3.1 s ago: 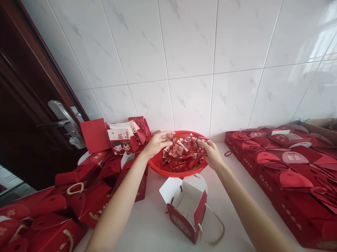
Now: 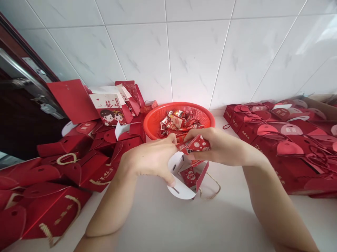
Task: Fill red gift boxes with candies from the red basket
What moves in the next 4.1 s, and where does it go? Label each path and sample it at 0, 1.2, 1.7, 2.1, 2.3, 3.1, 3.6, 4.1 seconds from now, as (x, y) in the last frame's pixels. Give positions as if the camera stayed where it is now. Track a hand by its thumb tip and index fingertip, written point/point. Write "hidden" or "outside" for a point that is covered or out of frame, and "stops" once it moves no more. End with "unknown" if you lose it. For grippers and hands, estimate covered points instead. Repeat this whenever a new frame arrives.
red gift box with rope handles: (190, 175) (191, 184) (191, 186) (191, 183) (190, 181) (191, 181) (190, 182) (192, 184)
bunch of red candy packets: (196, 145) (193, 175) (194, 184) (192, 177) (190, 177) (189, 178) (190, 180) (191, 182)
left hand: (178, 185)/(182, 159) (175, 189)/(175, 173) (173, 188)/(175, 175) unknown
right hand: (189, 156)/(182, 148) (197, 179)/(198, 184) (200, 190)/(205, 192) (199, 166)/(194, 171) (204, 167)/(202, 175) (196, 173)/(205, 181) (201, 182)/(204, 189) (197, 190)/(191, 192)

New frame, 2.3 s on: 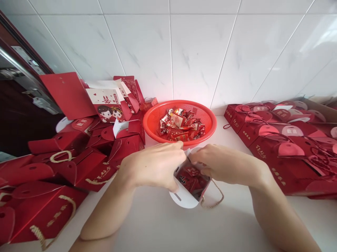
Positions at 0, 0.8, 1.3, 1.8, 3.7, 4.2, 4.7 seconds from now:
red gift box with rope handles: (192, 181) (191, 183) (190, 186) stops
left hand: (174, 187)/(171, 174) (174, 186)/(171, 177) (176, 190)/(173, 179) (176, 192)/(173, 180) (178, 195)/(173, 181) (176, 192)/(173, 182) (177, 191)/(174, 181)
right hand: (207, 166)/(205, 175) (198, 173)/(208, 181) (203, 182)/(205, 189) (199, 190)/(192, 191) (206, 198)/(201, 198) (202, 188)/(213, 196) unknown

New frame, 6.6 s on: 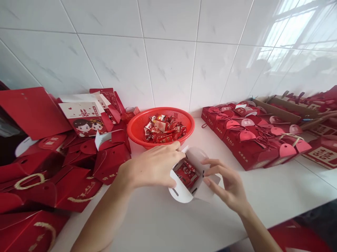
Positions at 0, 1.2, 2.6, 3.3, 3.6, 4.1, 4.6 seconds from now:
red gift box with rope handles: (190, 176) (191, 173) (193, 166) (195, 166) (196, 166) (199, 169) (194, 162)
left hand: (172, 181)/(176, 171) (186, 188)/(182, 171) (192, 160)/(185, 159) (192, 158)/(184, 156) (181, 160)/(184, 156) (199, 140)/(199, 136) (198, 139)/(200, 115)
right hand: (205, 177)/(205, 179) (195, 165)/(195, 148) (206, 148)/(202, 155) (198, 160)/(196, 157) (199, 161)/(196, 157) (199, 149)/(194, 144) (194, 133)/(189, 123)

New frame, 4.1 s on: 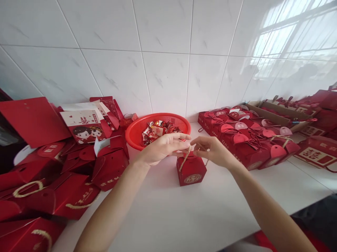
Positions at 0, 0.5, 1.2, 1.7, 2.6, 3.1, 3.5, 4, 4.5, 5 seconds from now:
red gift box with rope handles: (191, 169) (184, 162) (190, 157) (197, 168) (294, 144) (302, 158) (306, 164) (311, 171) hidden hidden
left hand: (192, 144)/(194, 140) (191, 143)/(193, 120) (191, 155)/(189, 154) (194, 167)/(186, 162) outside outside outside outside unknown
right hand: (194, 152)/(190, 148) (188, 137)/(184, 128) (192, 136)/(189, 131) (204, 145)/(196, 142) (330, 87)/outside unknown

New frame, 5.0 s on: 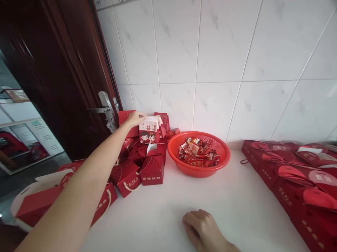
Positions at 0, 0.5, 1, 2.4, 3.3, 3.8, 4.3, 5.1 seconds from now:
red and white cartoon couple gift box: (148, 131) (170, 131) (191, 186) (181, 196) stops
left hand: (148, 120)/(145, 119) (172, 107)/(169, 111) (196, 155)/(192, 160) unknown
right hand: (189, 226)/(184, 230) (191, 211)/(192, 198) (197, 214)/(201, 180) (197, 216)/(196, 184) stops

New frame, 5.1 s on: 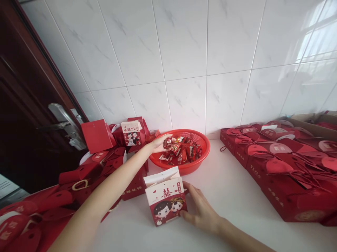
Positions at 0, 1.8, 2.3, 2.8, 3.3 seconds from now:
square red patterned candy packet: hidden hidden (176, 141) (181, 131) (177, 130)
right hand: (184, 215)/(179, 185) (191, 137)/(195, 138) (191, 134)/(193, 136) (188, 135)/(192, 138) (185, 138)/(188, 139)

